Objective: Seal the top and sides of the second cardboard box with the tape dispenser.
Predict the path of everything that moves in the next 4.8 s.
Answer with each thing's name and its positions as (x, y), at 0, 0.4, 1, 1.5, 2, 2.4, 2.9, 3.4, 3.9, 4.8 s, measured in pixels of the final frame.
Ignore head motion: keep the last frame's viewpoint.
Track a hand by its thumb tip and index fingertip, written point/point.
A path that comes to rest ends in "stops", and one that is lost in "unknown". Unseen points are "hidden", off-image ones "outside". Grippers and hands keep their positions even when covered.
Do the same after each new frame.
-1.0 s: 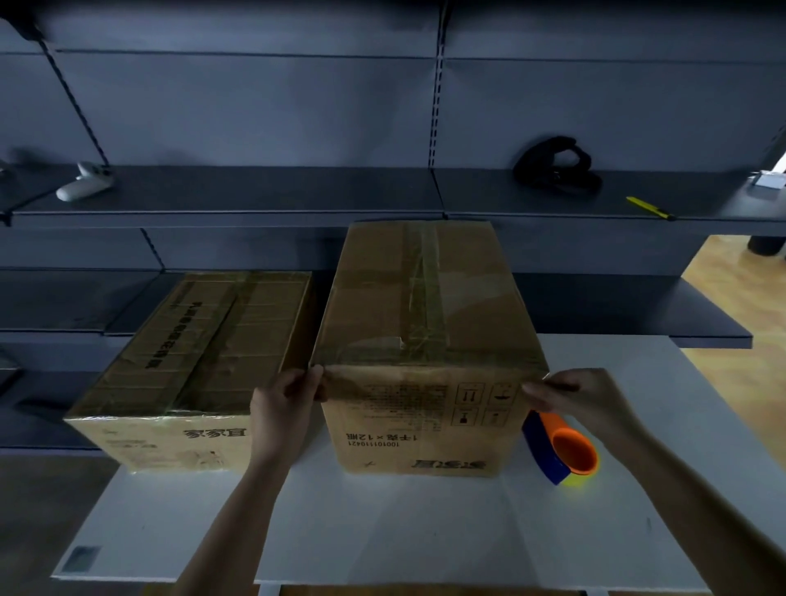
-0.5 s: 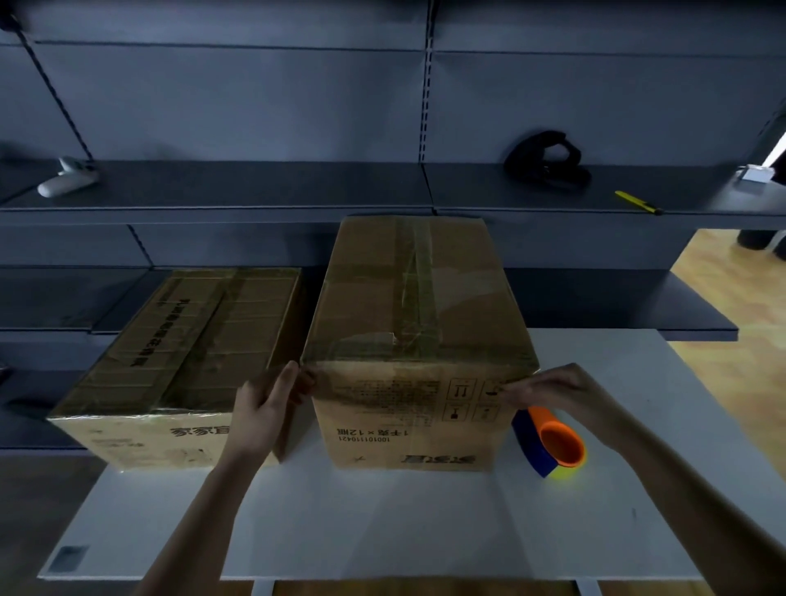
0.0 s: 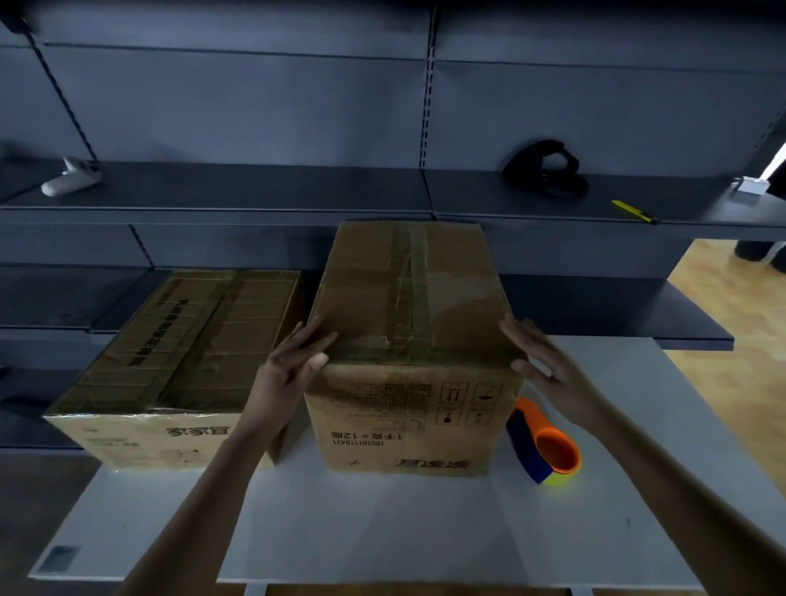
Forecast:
large cardboard box with green stripe: (411, 344) (411, 344) (411, 344) (411, 344) (411, 344) (411, 344) (411, 344) (411, 344) (411, 344) (433, 341)
left hand: (323, 354)/(337, 328) (324, 367)/(332, 328) (397, 366)/(399, 333) (428, 371)/(409, 335) (306, 352)/(282, 325) (306, 367)/(299, 339) (359, 357)/(346, 334) (440, 365)/(429, 346) (400, 314)/(409, 286) (368, 261)/(356, 244)
right hand: (512, 362)/(495, 318) (506, 369)/(485, 337) (454, 361)/(446, 339) (422, 362)/(431, 323) (424, 355)/(435, 338) (430, 356)/(432, 341) (443, 344)/(421, 315) (469, 357)/(453, 320) (390, 355)/(408, 355) (492, 359)/(481, 354)

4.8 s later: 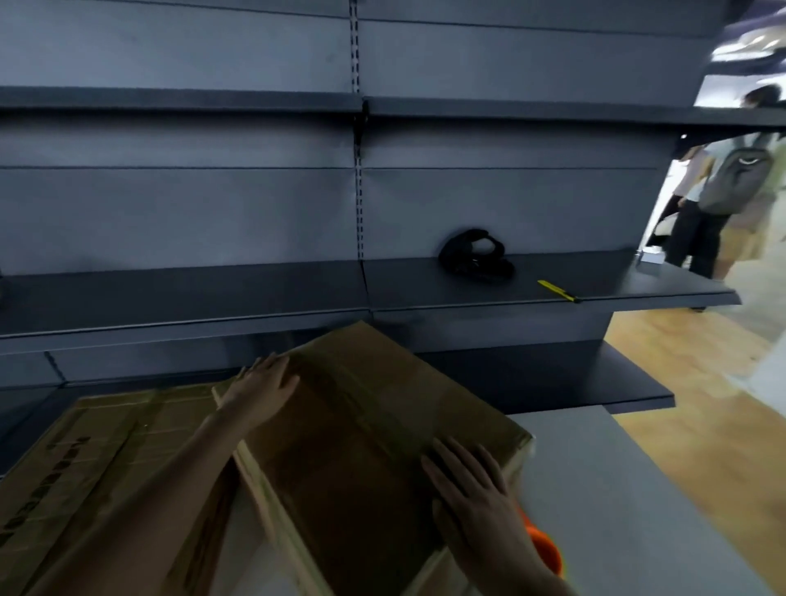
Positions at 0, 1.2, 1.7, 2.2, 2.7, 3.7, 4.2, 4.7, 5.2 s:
large cardboard box with green stripe: (375, 461) (396, 484) (395, 486) (417, 558) (402, 472) (412, 536) (404, 483) (394, 478) (395, 477)
left hand: (299, 376)/(288, 355) (307, 426)/(277, 392) (299, 558)/(232, 482) (259, 478)/(211, 459) (299, 555)/(234, 483) (260, 454)/(210, 427) (295, 492)/(247, 432) (259, 446)/(234, 416) (294, 424)/(255, 397)
right hand: (434, 490)/(425, 477) (466, 442)/(449, 387) (505, 502)/(506, 448) (508, 452)/(500, 408) (501, 525)/(504, 442) (498, 402)/(503, 356) (507, 433)/(507, 387) (498, 406)/(507, 375) (487, 393)/(495, 367)

